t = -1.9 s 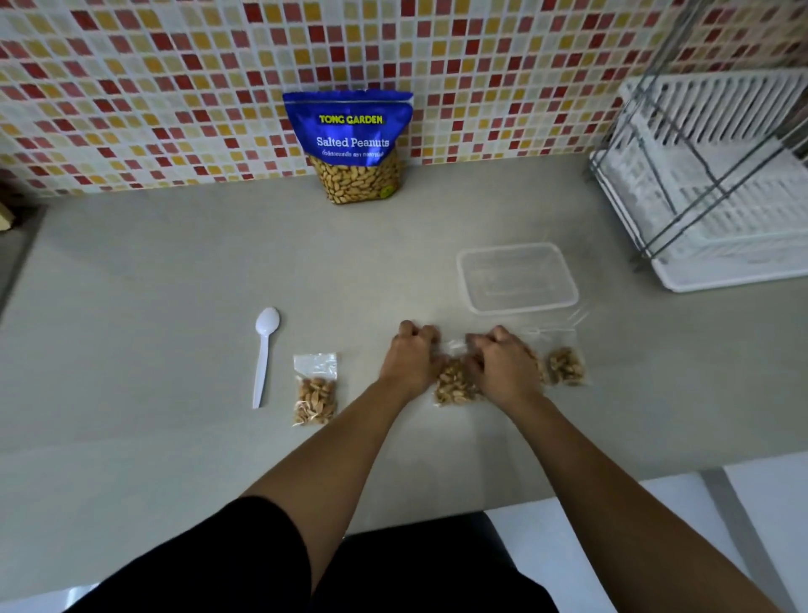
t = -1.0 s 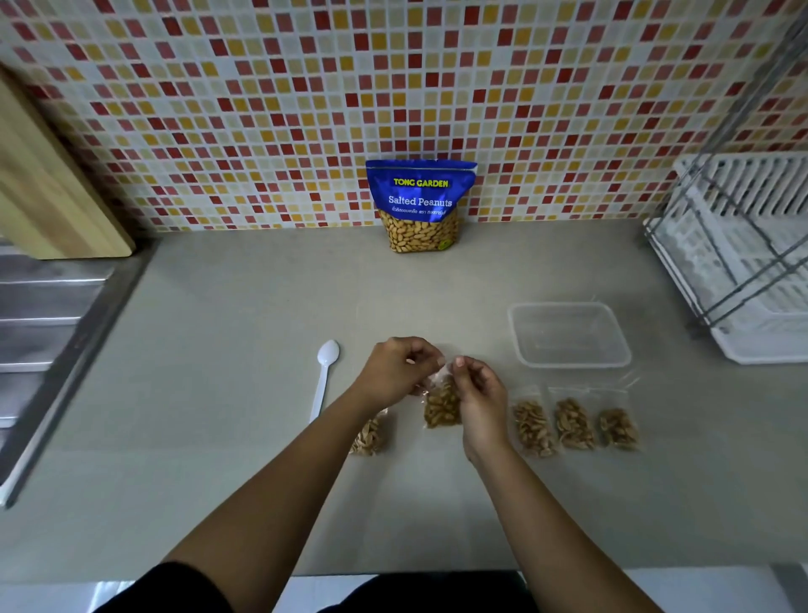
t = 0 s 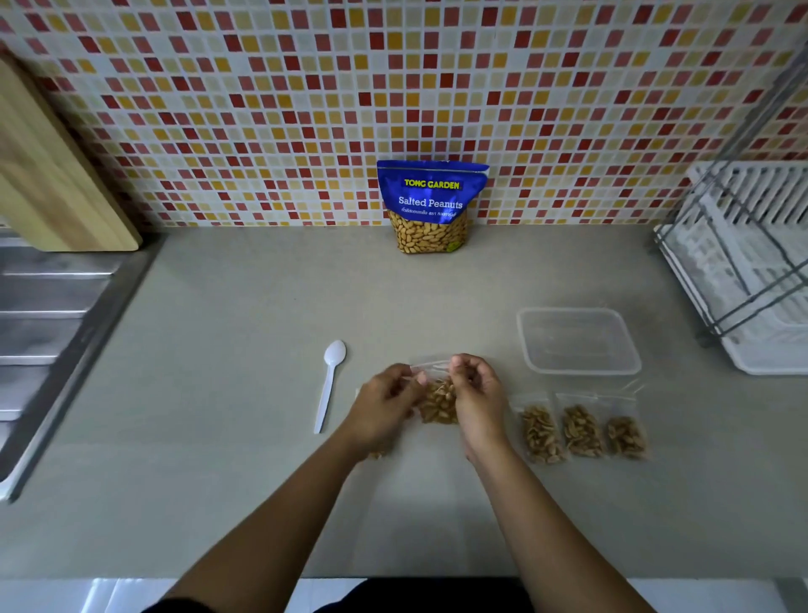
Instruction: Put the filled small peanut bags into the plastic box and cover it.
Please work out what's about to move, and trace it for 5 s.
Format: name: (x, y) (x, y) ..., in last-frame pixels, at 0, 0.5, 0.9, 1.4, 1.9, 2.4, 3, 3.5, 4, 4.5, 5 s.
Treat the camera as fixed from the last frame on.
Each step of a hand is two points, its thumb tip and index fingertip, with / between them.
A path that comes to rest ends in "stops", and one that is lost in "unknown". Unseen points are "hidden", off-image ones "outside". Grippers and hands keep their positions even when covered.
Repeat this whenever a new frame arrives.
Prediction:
small clear bag of peanuts: (437, 396) (418, 424) stops
small clear bag of peanuts: (539, 430) (539, 430) (541, 428) (543, 427) (519, 408) (470, 386) (441, 393) (436, 382) (448, 369) (455, 390) (454, 427)
left hand: (429, 385)/(427, 384) (412, 430)/(396, 419) (444, 399)/(435, 385) (520, 403)/(509, 386) (500, 392)/(503, 384) (460, 356)/(459, 359) (435, 352)/(435, 356) (440, 344)/(439, 347) (437, 330)/(434, 332) (451, 398)/(443, 385) (436, 417)/(427, 417)
right hand: (450, 360)/(449, 363) (435, 389)/(437, 392) (492, 388)/(491, 389) (550, 405)/(552, 394) (524, 390)/(524, 386) (477, 358)/(478, 360) (457, 347)/(457, 357) (453, 344)/(448, 349) (464, 328)/(460, 333) (463, 351)/(463, 359) (463, 392)/(467, 388)

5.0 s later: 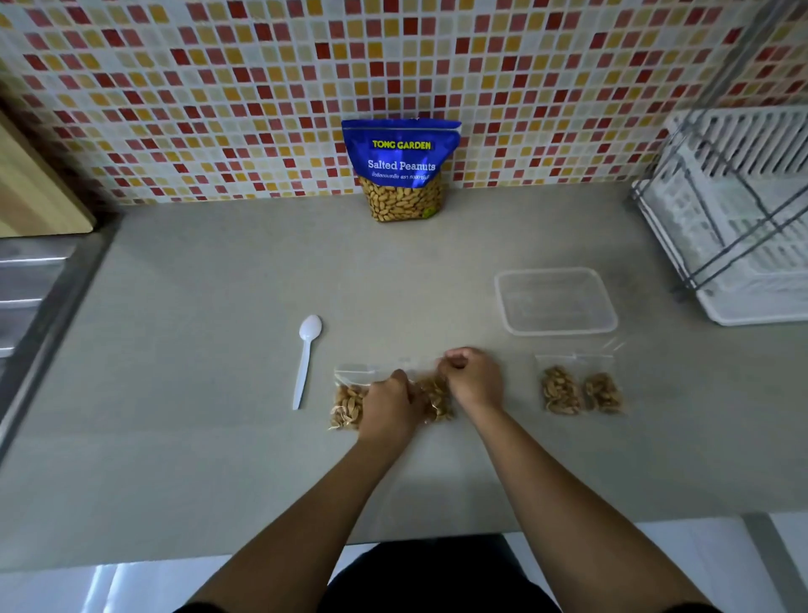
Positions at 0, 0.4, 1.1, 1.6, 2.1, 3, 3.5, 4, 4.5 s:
small clear bag of peanuts: (561, 386) (558, 386) (555, 386) (521, 388) (482, 363) (487, 346) (498, 342) (489, 340) (485, 332)
left hand: (416, 386)/(407, 387) (501, 370)/(493, 366) (537, 370)/(536, 369) (499, 372)/(503, 369) (472, 332)/(472, 326) (470, 309)/(466, 313) (465, 317)/(467, 312) (474, 308)/(479, 310) (473, 303)/(476, 307)
right hand: (442, 360)/(447, 355) (544, 355)/(545, 347) (558, 372)/(571, 372) (522, 372)/(527, 363) (484, 326)/(479, 325) (486, 303)/(482, 306) (499, 303)/(493, 306) (486, 303)/(485, 307) (483, 297)/(484, 299)

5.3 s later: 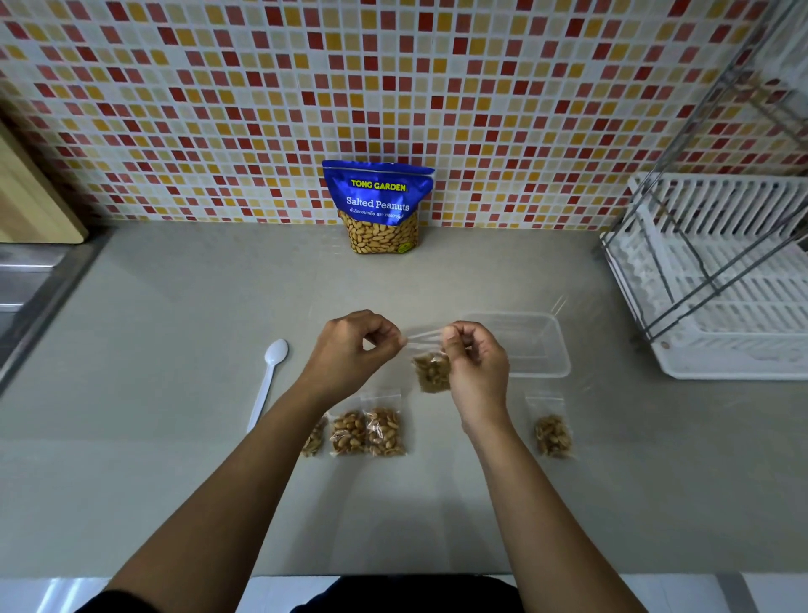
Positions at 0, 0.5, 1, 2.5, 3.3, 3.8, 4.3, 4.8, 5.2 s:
small clear bag of peanuts: (432, 365) (417, 408) (420, 427) stops
small clear bag of peanuts: (550, 430) (550, 430) (550, 430) (456, 344) (414, 324) (421, 322) (436, 350) (445, 425) (443, 430)
left hand: (401, 336)/(397, 342) (409, 422)/(399, 440) (417, 410)/(393, 416) (447, 306)/(450, 315) (406, 279)/(409, 280) (394, 284)/(392, 289) (433, 365)/(430, 357) (442, 434)/(429, 421) (453, 396)/(429, 385)
right hand: (448, 326)/(444, 331) (432, 377)/(433, 382) (444, 388)/(448, 386) (469, 303)/(467, 301) (423, 276)/(419, 273) (433, 278)/(433, 275) (457, 313)/(452, 318) (460, 395)/(461, 396) (521, 375)/(526, 371)

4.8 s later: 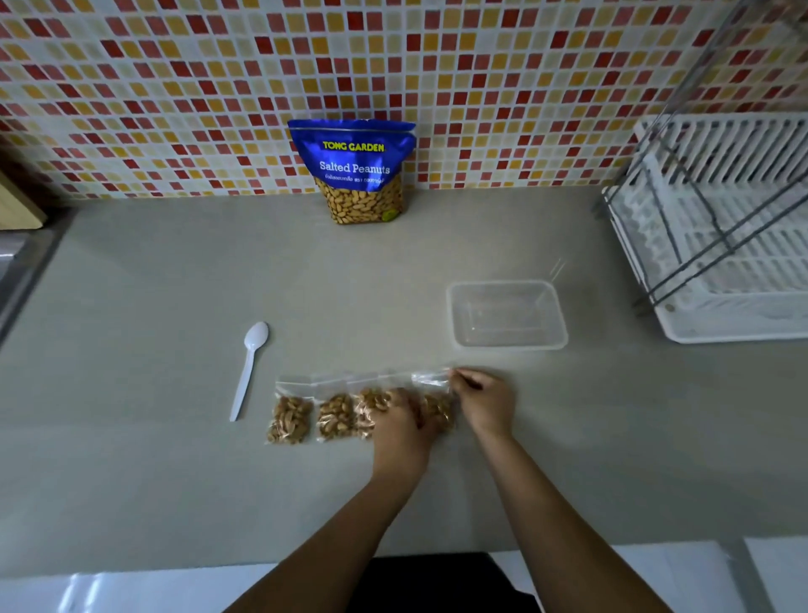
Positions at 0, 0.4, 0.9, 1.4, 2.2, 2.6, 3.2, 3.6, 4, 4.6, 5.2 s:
small clear bag of peanuts: (437, 403) (435, 409) (435, 409) (435, 409) (435, 409) (435, 409) (435, 409) (435, 409) (435, 409) (440, 405) (396, 331)
clear plastic box: (506, 316) (506, 316) (488, 314) (357, 315) (373, 319) stops
clear plastic lid: (508, 313) (508, 313) (489, 310) (353, 311) (363, 313) (364, 283) (484, 269) (480, 309) (466, 307) stops
left hand: (432, 415)/(419, 403) (443, 376)/(417, 365) (442, 325)/(420, 303) (323, 333)/(301, 311) (326, 331)/(308, 310) (316, 288)/(303, 265) (361, 284)/(339, 258) (337, 335)/(313, 300) (336, 339)/(314, 310) (335, 340)/(314, 309) (336, 336)/(313, 299)
right hand: (452, 373)/(453, 372) (515, 350)/(521, 346) (515, 326)/(535, 315) (393, 328)/(408, 312) (403, 327)/(421, 311) (415, 300)/(437, 281) (520, 314)/(538, 283) (493, 331)/(510, 331) (478, 345)/(508, 340) (455, 396)/(454, 390) (398, 319)/(404, 308)

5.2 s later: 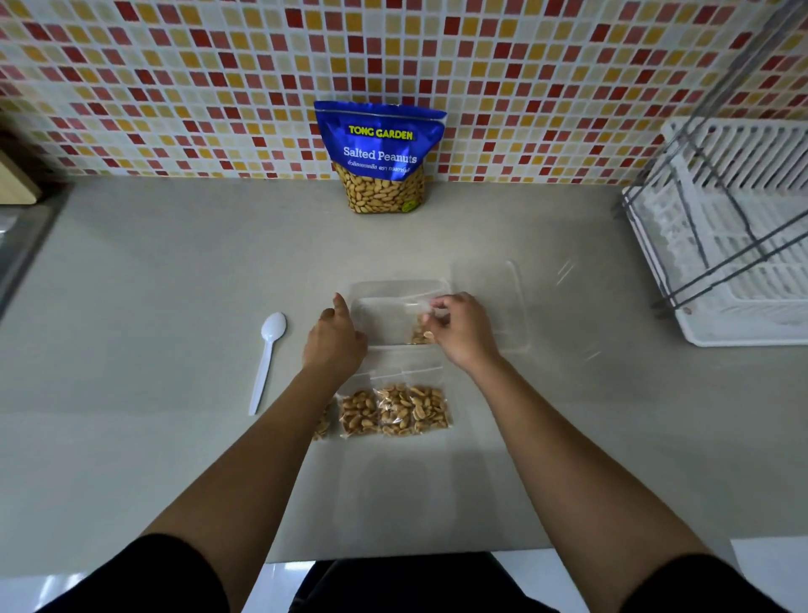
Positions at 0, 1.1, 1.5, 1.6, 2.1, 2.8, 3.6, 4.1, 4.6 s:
small clear bag of peanuts: (323, 422) (320, 404) (318, 396) (328, 367) (345, 347) (365, 322) hidden hidden hidden
small clear bag of peanuts: (359, 408) (359, 408) (359, 408) (359, 408) (359, 408) (367, 407) (379, 311) (384, 325) (378, 326)
small clear bag of peanuts: (395, 404) (395, 404) (395, 404) (395, 404) (395, 404) (397, 403) (421, 301) (413, 325) (418, 327)
small clear bag of peanuts: (429, 403) (425, 403) (442, 401) (449, 393) (402, 315) (400, 319) hidden hidden hidden
left hand: (359, 330)/(335, 291) (318, 391)/(306, 361) (335, 395)/(327, 376) (336, 371)/(331, 351) (356, 311)/(363, 298) (362, 393)/(357, 371) (365, 314)/(369, 291) (364, 330)/(365, 318) (350, 324)/(346, 300)
right hand: (425, 314)/(429, 303) (427, 404)/(435, 384) (434, 413)/(432, 396) (438, 398)/(441, 384) (406, 320)/(404, 297) (410, 400)/(417, 383) (427, 312)/(419, 287) (413, 330)/(413, 311) (491, 330)/(522, 312)

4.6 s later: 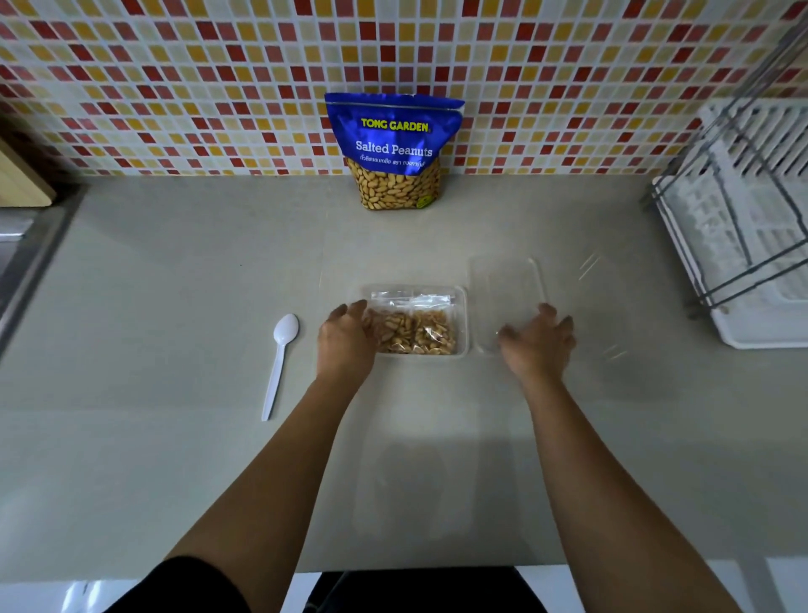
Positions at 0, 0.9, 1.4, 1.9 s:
clear plastic lid: (508, 302) (437, 285) (408, 319) (405, 322)
left hand: (364, 327)/(359, 301) (374, 268)/(366, 242) (345, 321)/(343, 290) (338, 322)/(338, 300)
right hand: (511, 332)/(543, 312) (494, 264)/(517, 250) (452, 292)/(463, 273) (459, 307)/(464, 286)

